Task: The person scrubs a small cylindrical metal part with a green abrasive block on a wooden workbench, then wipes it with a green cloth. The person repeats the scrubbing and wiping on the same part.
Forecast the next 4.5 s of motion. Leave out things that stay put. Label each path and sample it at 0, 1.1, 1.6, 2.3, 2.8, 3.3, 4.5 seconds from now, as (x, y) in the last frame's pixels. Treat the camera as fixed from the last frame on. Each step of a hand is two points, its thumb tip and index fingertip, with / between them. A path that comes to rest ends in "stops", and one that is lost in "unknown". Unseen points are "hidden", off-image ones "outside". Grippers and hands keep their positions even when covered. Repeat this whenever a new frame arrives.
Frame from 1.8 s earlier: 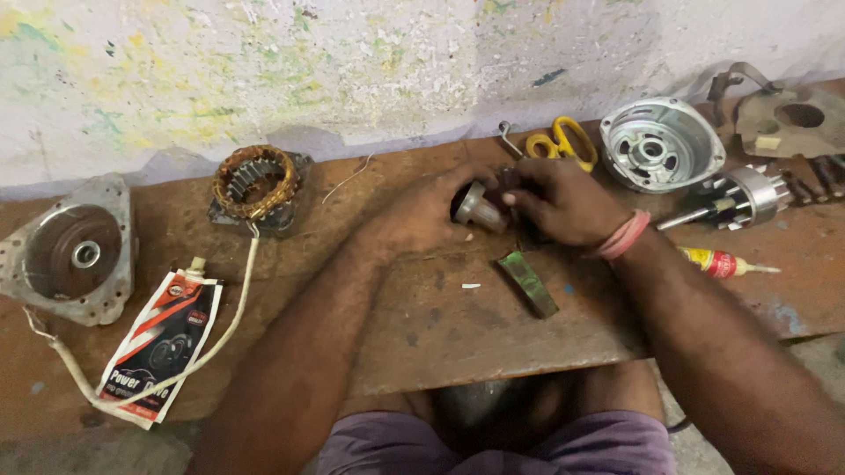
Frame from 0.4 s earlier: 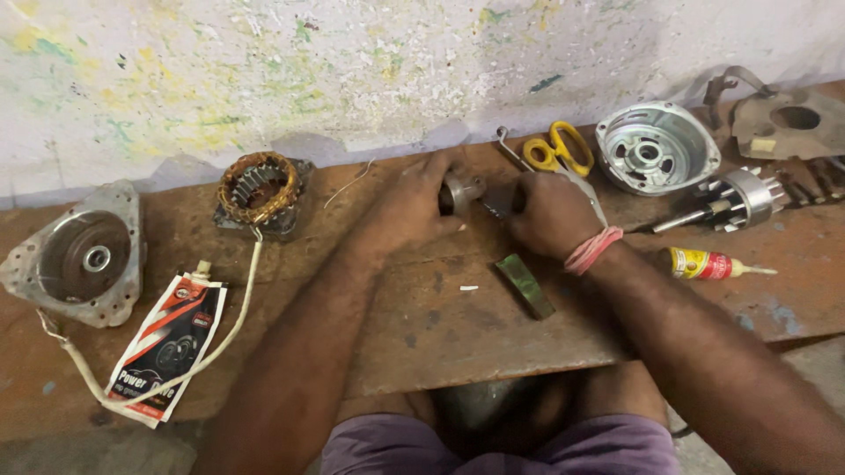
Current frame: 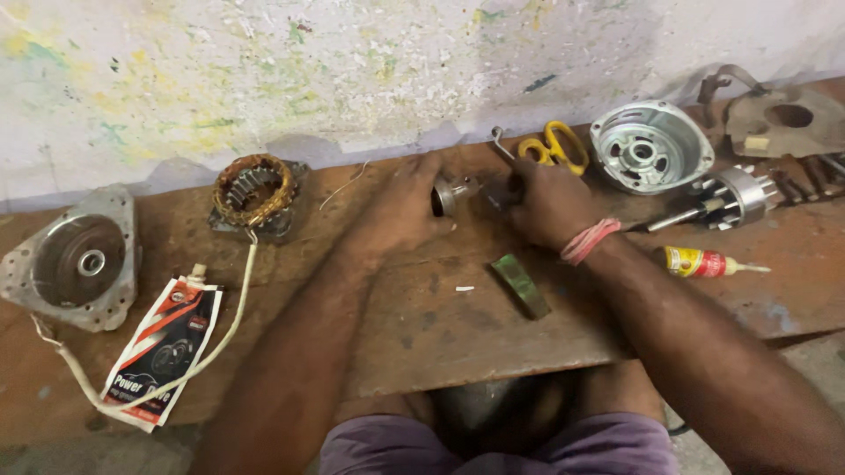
flat dark metal blade: (496, 199) (478, 170) (475, 178) (482, 169) (464, 194) (526, 140) (487, 240)
left hand: (453, 227)/(446, 168) (466, 215)/(440, 161) (454, 216)/(440, 171) (458, 217)/(442, 173) (448, 219)/(443, 169) (447, 211)/(457, 153) (456, 178)/(472, 167)
right hand: (501, 198)/(514, 186) (483, 190)/(474, 148) (482, 191)/(474, 158) (486, 192)/(475, 156) (473, 203)/(463, 157) (507, 179)/(506, 166) (483, 234)/(464, 199)

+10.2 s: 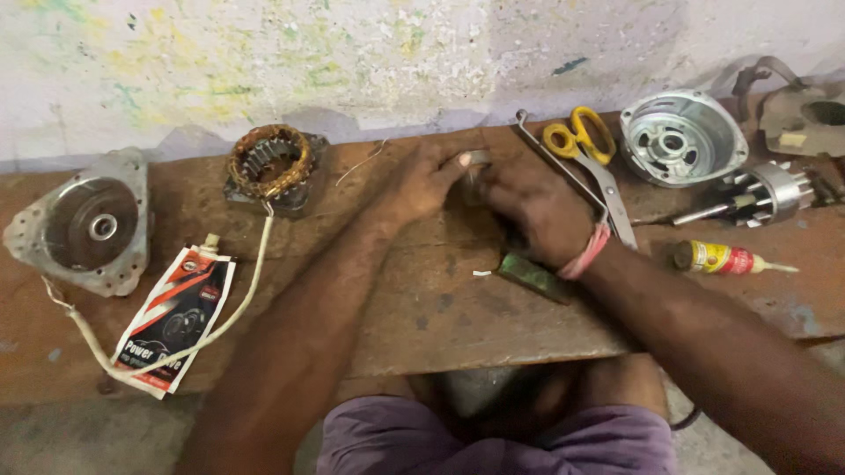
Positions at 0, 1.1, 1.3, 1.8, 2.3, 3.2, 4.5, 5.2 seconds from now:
flat dark metal blade: (507, 224) (505, 197) (511, 220) (526, 172) (527, 194) (525, 213) stops
left hand: (467, 165)/(479, 161) (477, 161)/(488, 162) (480, 163)/(489, 156) (486, 166)/(495, 162) (484, 167)/(496, 157) (486, 164)/(497, 153) stops
right hand: (500, 224)/(481, 199) (494, 194)/(486, 183) (497, 219)/(485, 203) (519, 184)/(519, 177) (518, 191)/(500, 178) (511, 211)/(490, 198) (511, 211)/(499, 204) (504, 221)/(499, 213)

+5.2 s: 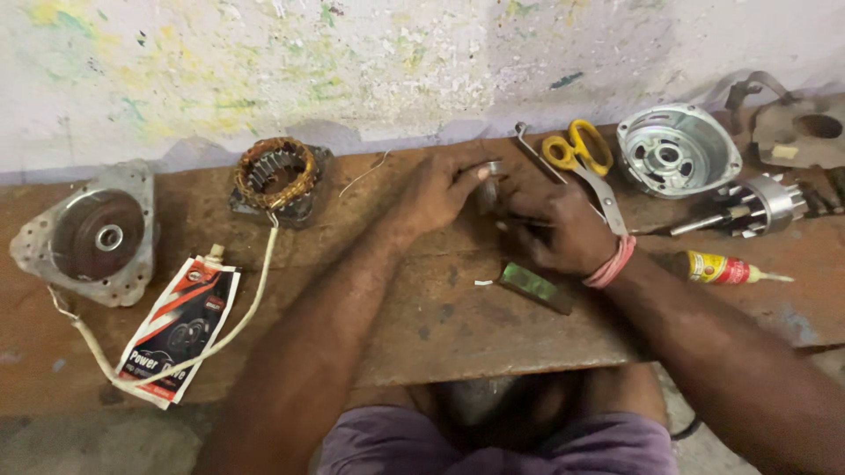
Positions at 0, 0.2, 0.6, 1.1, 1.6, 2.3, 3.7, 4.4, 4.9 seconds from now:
flat dark metal blade: (528, 220) (576, 167) (547, 189) (543, 192) (536, 197) (569, 176) (522, 233) (534, 191) (527, 197)
left hand: (490, 169)/(500, 153) (488, 171)/(490, 161) (486, 178)/(490, 155) (485, 178)/(490, 160) (475, 180)/(481, 157) (482, 181)/(484, 165) (478, 165)/(481, 156) (482, 168)/(479, 153) (479, 169)/(487, 155)
right hand: (509, 224)/(505, 217) (542, 171)/(542, 163) (528, 190)/(528, 181) (528, 193)/(516, 183) (523, 203)/(517, 191) (537, 196)/(529, 188) (501, 232)/(496, 217) (512, 196)/(507, 185) (512, 198)/(500, 183)

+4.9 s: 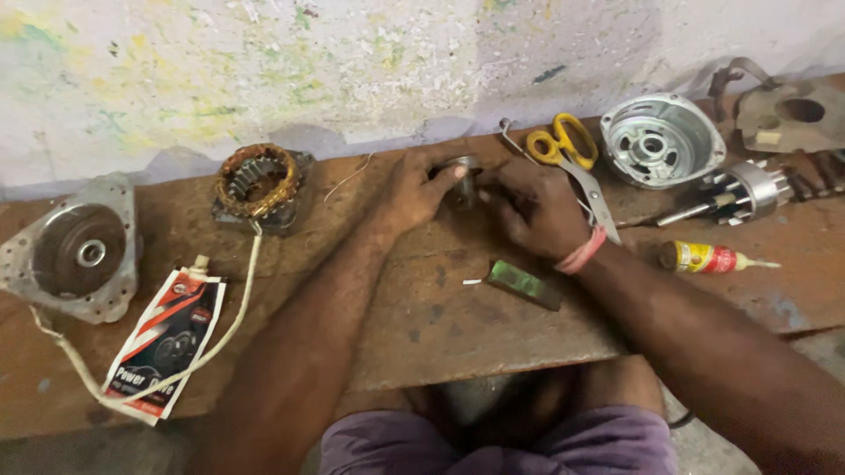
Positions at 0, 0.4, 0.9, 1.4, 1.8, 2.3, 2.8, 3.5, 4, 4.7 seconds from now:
flat dark metal blade: (510, 197) (555, 161) (515, 152) (498, 163) (493, 162) (494, 173) (494, 162) (493, 162) (493, 170) (500, 164)
left hand: (464, 171)/(472, 157) (464, 178)/(470, 140) (450, 203)/(473, 157) (484, 202)/(448, 123) (478, 181)/(446, 130) stops
right hand: (495, 199)/(483, 184) (517, 191)/(513, 182) (514, 190)/(519, 128) (501, 191)/(500, 133) (500, 184)/(495, 137) (502, 189)/(488, 143) (507, 190)/(490, 148) (502, 193)/(497, 147) stops

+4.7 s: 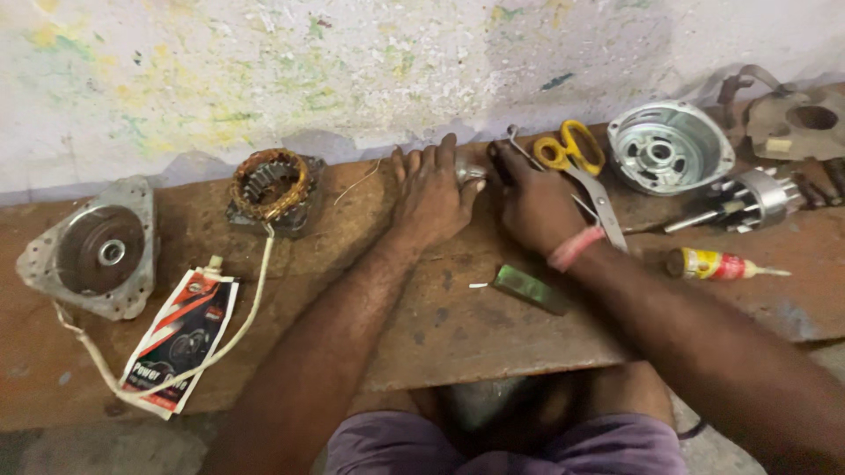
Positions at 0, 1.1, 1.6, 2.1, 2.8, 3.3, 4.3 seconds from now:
flat dark metal blade: (500, 165) (494, 163) (490, 164) (520, 137) (495, 166) (490, 160) (545, 116)
left hand: (476, 186)/(446, 135) (475, 191)/(449, 149) (469, 193)/(441, 153) (479, 200)/(448, 146) (473, 211)/(460, 142) (469, 203)/(450, 141) (469, 183)/(454, 124)
right hand: (499, 191)/(494, 148) (501, 190)/(489, 146) (498, 193)/(490, 148) (533, 169)/(525, 126) (507, 195)/(498, 153) (501, 192)/(489, 141) (547, 159)/(561, 99)

